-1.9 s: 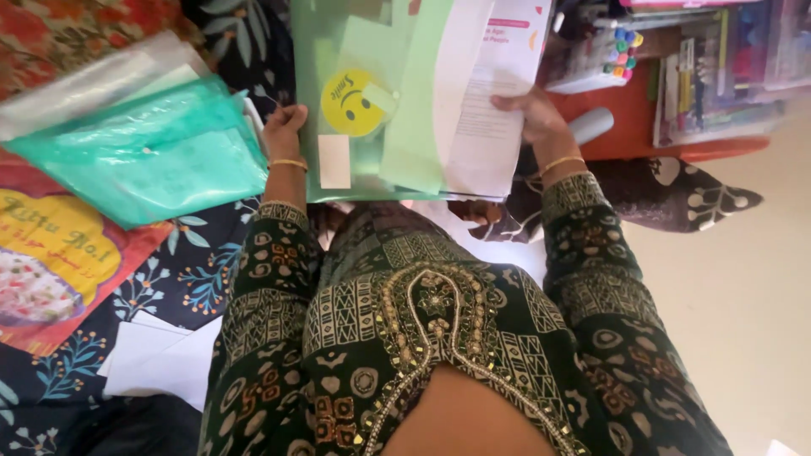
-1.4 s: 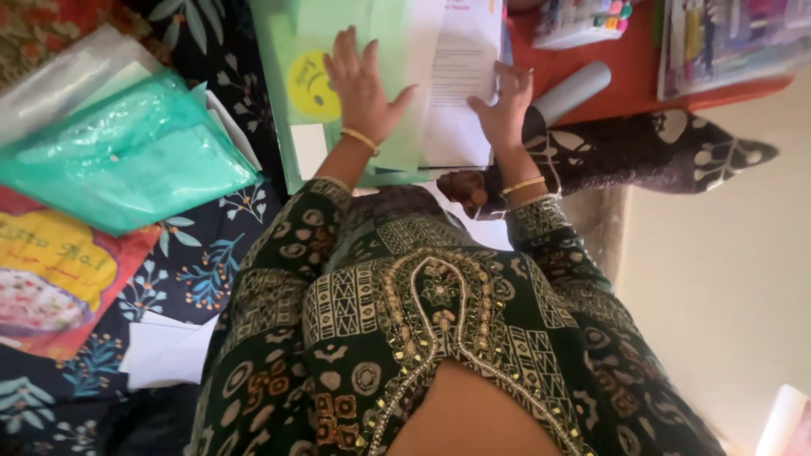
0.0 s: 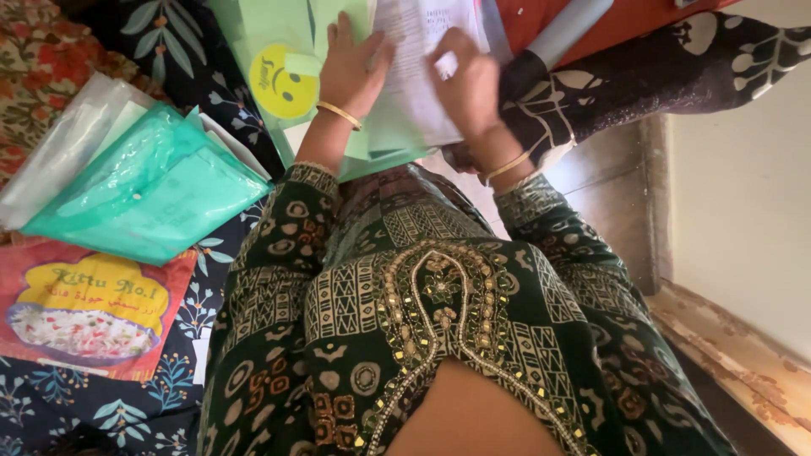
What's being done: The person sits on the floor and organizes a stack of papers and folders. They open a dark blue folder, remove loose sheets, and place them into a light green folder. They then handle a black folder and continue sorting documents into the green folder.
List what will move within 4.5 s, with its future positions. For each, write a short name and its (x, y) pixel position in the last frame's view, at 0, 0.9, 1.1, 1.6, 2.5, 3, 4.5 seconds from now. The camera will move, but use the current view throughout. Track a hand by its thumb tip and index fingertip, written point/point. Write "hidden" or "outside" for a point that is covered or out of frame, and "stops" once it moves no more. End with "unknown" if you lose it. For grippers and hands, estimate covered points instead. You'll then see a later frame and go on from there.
stack of printed documents and loose sheets: (418, 66) (407, 61) (409, 56) (406, 54) (405, 62) (386, 64) (397, 66)
left hand: (388, 55)/(381, 34) (373, 60)/(363, 60) (372, 61)/(365, 58) (380, 45)/(364, 26) (385, 55)/(381, 55) (365, 66)/(361, 65) (374, 83)/(360, 73)
right hand: (427, 58)/(437, 51) (449, 64)/(471, 28) (452, 63)/(470, 29) (410, 82)/(406, 61) (413, 58)/(414, 26) (420, 66)/(411, 33) (427, 85)/(452, 61)

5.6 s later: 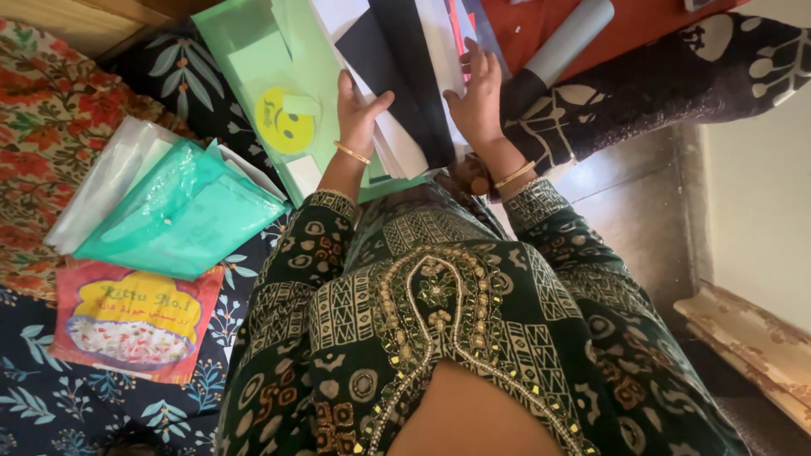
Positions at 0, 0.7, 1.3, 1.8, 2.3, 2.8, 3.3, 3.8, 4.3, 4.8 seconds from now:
light green plastic folder with smiley sticker: (304, 91) (304, 91) (304, 91) (304, 91) (320, 91) (316, 98) (312, 92) (297, 101) (299, 94) (323, 89)
stack of printed documents and loose sheets: (395, 82) (389, 78) (384, 80) (387, 77) (420, 64) (401, 70) (401, 67) (378, 73) (378, 65) (395, 64)
bundle of pink, colored and white sheets: (456, 32) (456, 32) (456, 32) (456, 32) (456, 32) (456, 32) (456, 32) (456, 32) (456, 32) (408, 17)
left hand: (391, 98)/(366, 65) (394, 88)/(371, 76) (389, 87)/(373, 56) (389, 86)/(371, 53) (324, 92)/(316, 86) (254, 95)/(278, 91) (256, 105)/(275, 99) (250, 101)/(277, 86) (258, 106)/(278, 89) (283, 106)/(298, 96)
right hand: (447, 94)/(465, 43) (419, 101)/(413, 71) (451, 88)/(465, 48) (423, 94)/(420, 75) (481, 27)/(471, 25) (444, 58)/(439, 18) (438, 61)/(453, 12) (404, 81)/(403, 52) (420, 33)/(423, 23) (393, 20)/(384, 33)

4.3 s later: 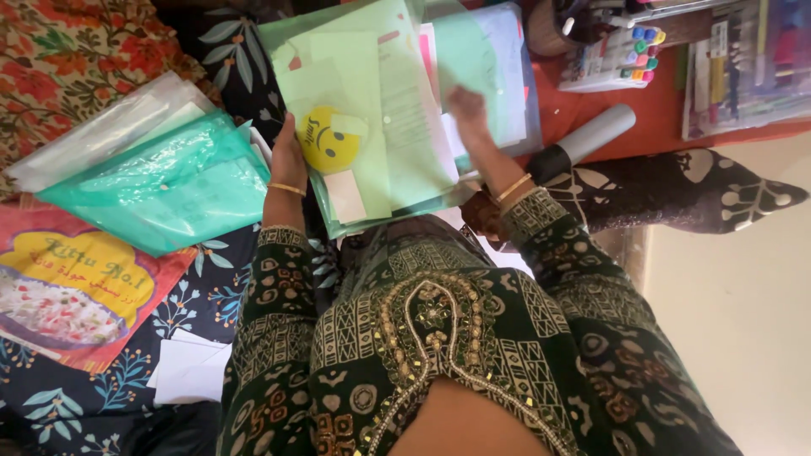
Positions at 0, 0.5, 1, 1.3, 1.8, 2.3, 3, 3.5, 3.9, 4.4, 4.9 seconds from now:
light green plastic folder with smiley sticker: (362, 117) (371, 117) (372, 116) (377, 114) (368, 112) (311, 202) (311, 202) (311, 202) (311, 202) (344, 135) (338, 141)
stack of printed documents and loose sheets: (408, 108) (418, 111) (417, 107) (421, 107) (414, 95) (417, 165) (417, 165) (417, 165) (417, 165) (417, 165) (394, 94)
bundle of pink, colored and white sheets: (427, 57) (432, 54) (438, 52) (441, 50) (498, 58) (485, 72) (441, 101) (422, 107) (440, 98) (554, 77) (558, 71)
left hand: (289, 116)/(308, 105) (305, 121)/(319, 115) (309, 124)/(314, 115) (311, 123)/(320, 117) (306, 122)/(308, 135) (352, 72)/(417, 110) (402, 103)/(396, 64) (366, 87)/(399, 64) (364, 91)/(404, 79) (376, 121)/(379, 98) (396, 132)/(413, 123)
right hand: (447, 91)/(448, 83) (427, 74)/(415, 82) (427, 84)/(413, 70) (428, 80)/(422, 75) (514, 59)/(520, 50) (516, 93)/(520, 90) (483, 119)/(514, 79) (568, 102)/(530, 83) (491, 100)/(492, 80) (543, 114)/(564, 87) (544, 110)/(572, 79)

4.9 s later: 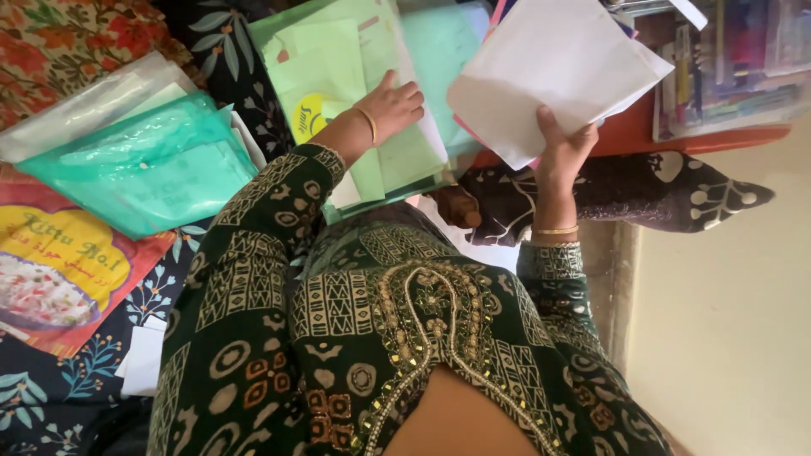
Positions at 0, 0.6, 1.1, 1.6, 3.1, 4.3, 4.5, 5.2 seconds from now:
light green plastic folder with smiley sticker: (352, 101) (350, 106) (357, 102) (376, 94) (401, 98) (387, 97) (395, 95) (399, 109)
stack of printed documents and loose sheets: (403, 76) (384, 59) hidden hidden hidden hidden hidden hidden
bundle of pink, colored and white sheets: (555, 76) (494, 74) (442, 128) (445, 124) hidden hidden hidden hidden
left hand: (395, 120)/(412, 113) (393, 118)/(389, 121) (402, 130)/(399, 129) (407, 131)/(405, 133) (409, 153)/(398, 104) (413, 153)/(409, 98) (411, 153)/(407, 98) (408, 142)/(394, 78)
right hand: (539, 110)/(567, 84) (495, 99)/(516, 80) (448, 139)/(449, 119) (456, 140)/(456, 127) (436, 114)/(444, 100) (404, 145)/(410, 120) (405, 149)/(410, 121) (425, 112)/(430, 109)

